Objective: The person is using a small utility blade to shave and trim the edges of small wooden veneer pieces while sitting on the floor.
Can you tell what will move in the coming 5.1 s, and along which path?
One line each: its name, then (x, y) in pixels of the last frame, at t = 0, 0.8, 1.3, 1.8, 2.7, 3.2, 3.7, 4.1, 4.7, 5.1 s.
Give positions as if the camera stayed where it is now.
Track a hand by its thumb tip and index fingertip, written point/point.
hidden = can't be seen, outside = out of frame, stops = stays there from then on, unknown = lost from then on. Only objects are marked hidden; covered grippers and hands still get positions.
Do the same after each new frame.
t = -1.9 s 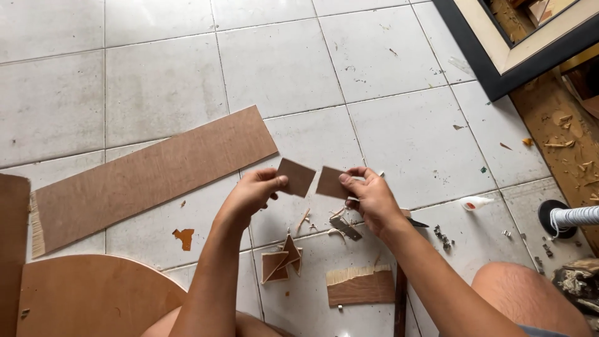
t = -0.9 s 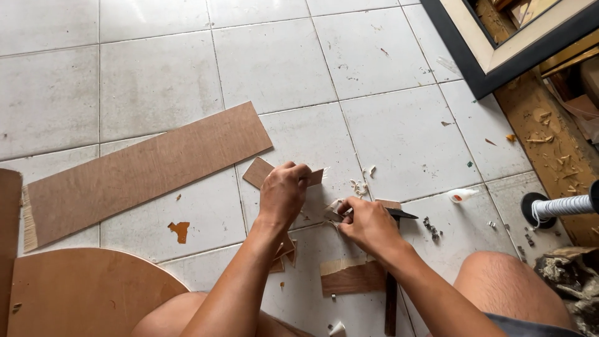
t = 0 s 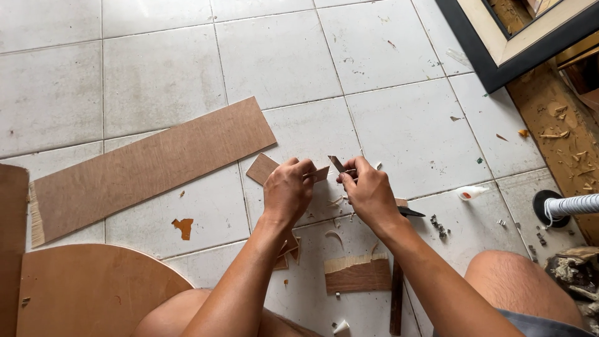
small wood veneer piece: (319, 174) (319, 174) (320, 175) (322, 175) (306, 167) (327, 177) (359, 156) (320, 181) (325, 175) (321, 165)
small metal utility blade: (337, 165) (331, 164) (333, 165) (330, 176) (337, 186) (379, 177) (397, 158) (377, 166) (337, 168) (323, 151)
left hand: (312, 176)/(313, 177) (309, 176)/(313, 179) (309, 175)/(312, 178) (309, 175)/(314, 178) (304, 168)/(305, 169) (320, 180)/(327, 180) (352, 158)/(360, 152) (311, 185)/(311, 172) (318, 185)/(318, 184) (319, 178)/(319, 178)
right hand: (344, 175)/(344, 172) (335, 174)/(337, 178) (337, 173)/(338, 179) (334, 180)/(331, 186) (340, 202)/(347, 201) (383, 188)/(389, 189) (399, 166)/(402, 170) (371, 174)/(376, 173) (338, 175)/(342, 182) (324, 158)/(329, 159)

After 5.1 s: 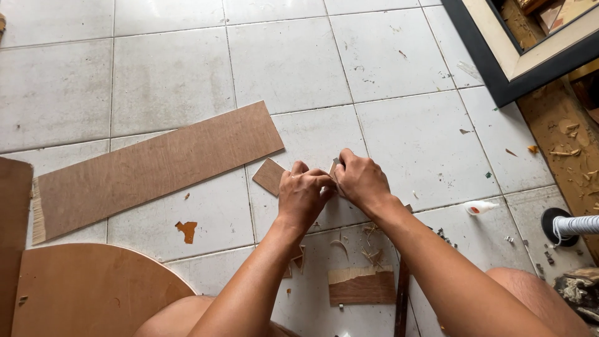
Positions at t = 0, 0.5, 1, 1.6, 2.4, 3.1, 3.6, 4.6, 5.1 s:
small wood veneer piece: (334, 175) (334, 176) (333, 176) (334, 174) (342, 180) (344, 186) (343, 184) (341, 183) (347, 182)
small metal utility blade: (337, 162) (337, 163) (336, 163) (342, 183) (352, 211) (361, 190) (344, 168) hidden hidden
left hand: (331, 188)/(331, 189) (330, 188)/(331, 187) (330, 186)/(330, 188) (329, 187)/(329, 190) (332, 187)/(330, 188) (326, 183)/(334, 167) (337, 189)/(336, 190) stops
right hand: (338, 168)/(341, 170) (341, 167)/(342, 169) (339, 168)/(341, 169) (339, 169)/(339, 173) (350, 219)/(352, 222) (360, 196)/(362, 204) (346, 170)/(350, 176) (342, 169)/(348, 175) (347, 199)/(353, 207)

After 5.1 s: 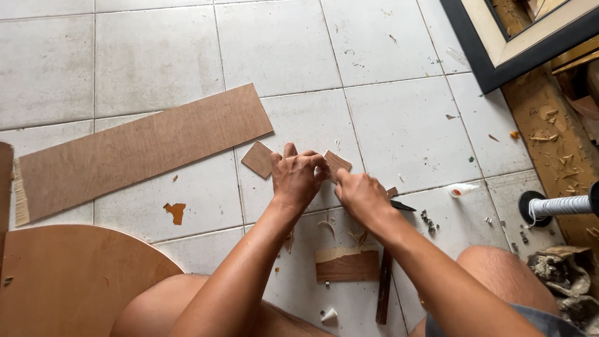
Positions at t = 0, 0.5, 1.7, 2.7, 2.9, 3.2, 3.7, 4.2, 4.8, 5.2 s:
small wood veneer piece: (336, 166) (342, 169) (330, 159) (336, 156) (342, 153) (348, 165) (331, 155) (330, 161) (315, 177) (332, 194)
triangular wood veneer piece: hidden hidden hidden hidden hidden hidden (364, 161) (363, 167) (362, 175) (362, 175)
small metal utility blade: hidden (353, 179) hidden (341, 201) (339, 204) (339, 204) (339, 204) (339, 204) (332, 201) (340, 209)
left hand: (323, 172)/(322, 172) (330, 173)/(334, 159) (322, 167)/(320, 167) (324, 164)/(324, 163) (335, 151)/(337, 148) (339, 164)/(343, 157) (332, 154)/(329, 151) (336, 161)/(330, 159) (310, 182)/(299, 181) (332, 188)/(334, 198)
right hand: (335, 182)/(341, 190) (352, 185)/(355, 191) (333, 144)/(336, 151) (349, 195)/(356, 205) (353, 170)/(361, 146) (353, 167)/(354, 162) (366, 164)/(367, 152) (350, 172)/(349, 168) (340, 189)/(353, 216) (340, 186)/(339, 195)

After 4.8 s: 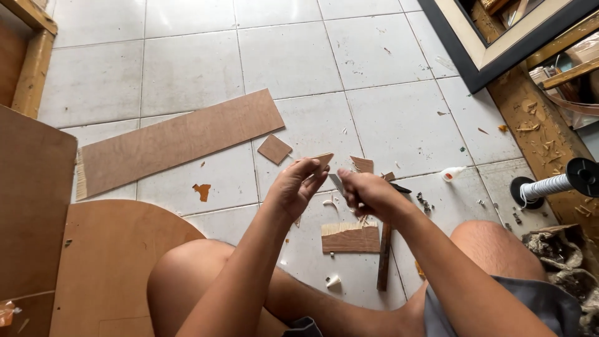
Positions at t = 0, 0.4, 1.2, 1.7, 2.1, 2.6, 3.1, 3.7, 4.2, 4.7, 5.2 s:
small wood veneer piece: (322, 160) (336, 173) (324, 170) stops
small metal utility blade: (338, 184) (344, 189) (344, 192) (345, 174) (337, 175) (334, 174) stops
left hand: (318, 163)/(310, 164) (335, 167)/(338, 177) (321, 171)/(328, 181) (320, 171)/(328, 180) (318, 168)/(325, 176) (319, 169)/(325, 175) (319, 169)/(325, 176) (319, 170)/(325, 176) (319, 169)/(324, 175) (317, 172)/(323, 178) (316, 170)/(319, 176)
right hand: (343, 170)/(354, 191) (341, 164)/(341, 172) (354, 197)/(352, 185) (352, 179)/(349, 172) (347, 174)/(339, 172) (343, 173)/(339, 177) stops

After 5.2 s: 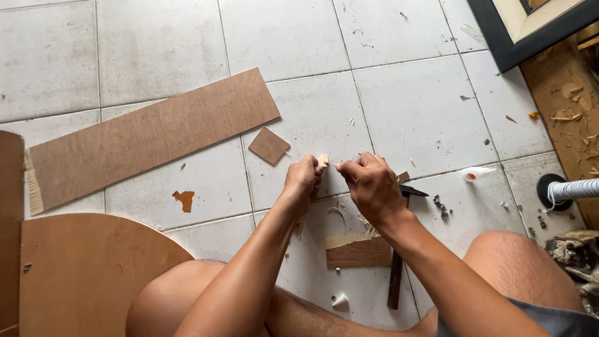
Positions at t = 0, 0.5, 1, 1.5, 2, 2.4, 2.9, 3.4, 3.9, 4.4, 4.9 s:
small wood veneer piece: (322, 162) (322, 164) (325, 164) (327, 162) (331, 160) (322, 167) (324, 166) (323, 166) (322, 165) (321, 169) (290, 219)
triangular wood veneer piece: (377, 161) (377, 161) (377, 161) (377, 161) (377, 161) (377, 161) (377, 161) (377, 161) (377, 161) (376, 170) (376, 179)
small metal utility blade: (333, 166) (325, 160) (330, 162) (343, 157) (351, 165) (341, 172) (338, 173) (335, 174) (327, 164) (328, 166) (362, 174)
left hand: (314, 163)/(318, 171) (316, 163)/(316, 172) (316, 165)/(318, 173) (319, 162)/(331, 172) (337, 174)/(330, 169) (318, 164)/(325, 174) (316, 167)/(325, 174) (316, 167)/(325, 174) (315, 167)/(325, 173) (314, 166)/(323, 174) (295, 226)/(284, 240)
right hand: (344, 170)/(343, 176) (336, 162)/(335, 170) (343, 163)/(340, 170) (349, 164)/(347, 161) (360, 175)/(357, 168) (351, 181)/(346, 175) (350, 179)/(345, 182) (345, 179)/(343, 186) (337, 168)/(335, 173) (338, 168)/(333, 171) (377, 179)/(379, 177)

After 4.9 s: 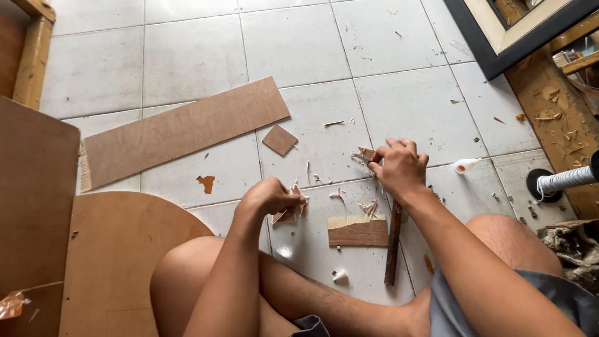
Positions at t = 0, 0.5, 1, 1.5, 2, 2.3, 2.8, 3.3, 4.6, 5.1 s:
triangular wood veneer piece: (368, 154) (357, 154) (344, 136) (328, 135) (328, 135) (330, 136) (330, 141) (326, 136) (329, 139) (329, 141)
small metal utility blade: (360, 160) (359, 144) (354, 143) (351, 141) (341, 150) (336, 149) (343, 151) (337, 147) (332, 148) (337, 147)
left hand: (300, 201)/(290, 213) (332, 143)/(326, 146) (336, 153)/(345, 130) (328, 151)/(326, 140) (328, 153)/(327, 145) (332, 151)/(333, 148) (325, 148)/(330, 162) (318, 149)/(328, 156) (322, 153)/(331, 159) (325, 153)/(331, 160)
right hand: (374, 164)/(376, 163) (364, 159)/(366, 155) (358, 152)/(358, 155) (359, 148)/(359, 144) (346, 156)/(344, 155) (340, 155)/(339, 155) (353, 160)/(349, 154) (349, 153)/(347, 158) (344, 152)/(344, 159) (344, 158)/(343, 152)

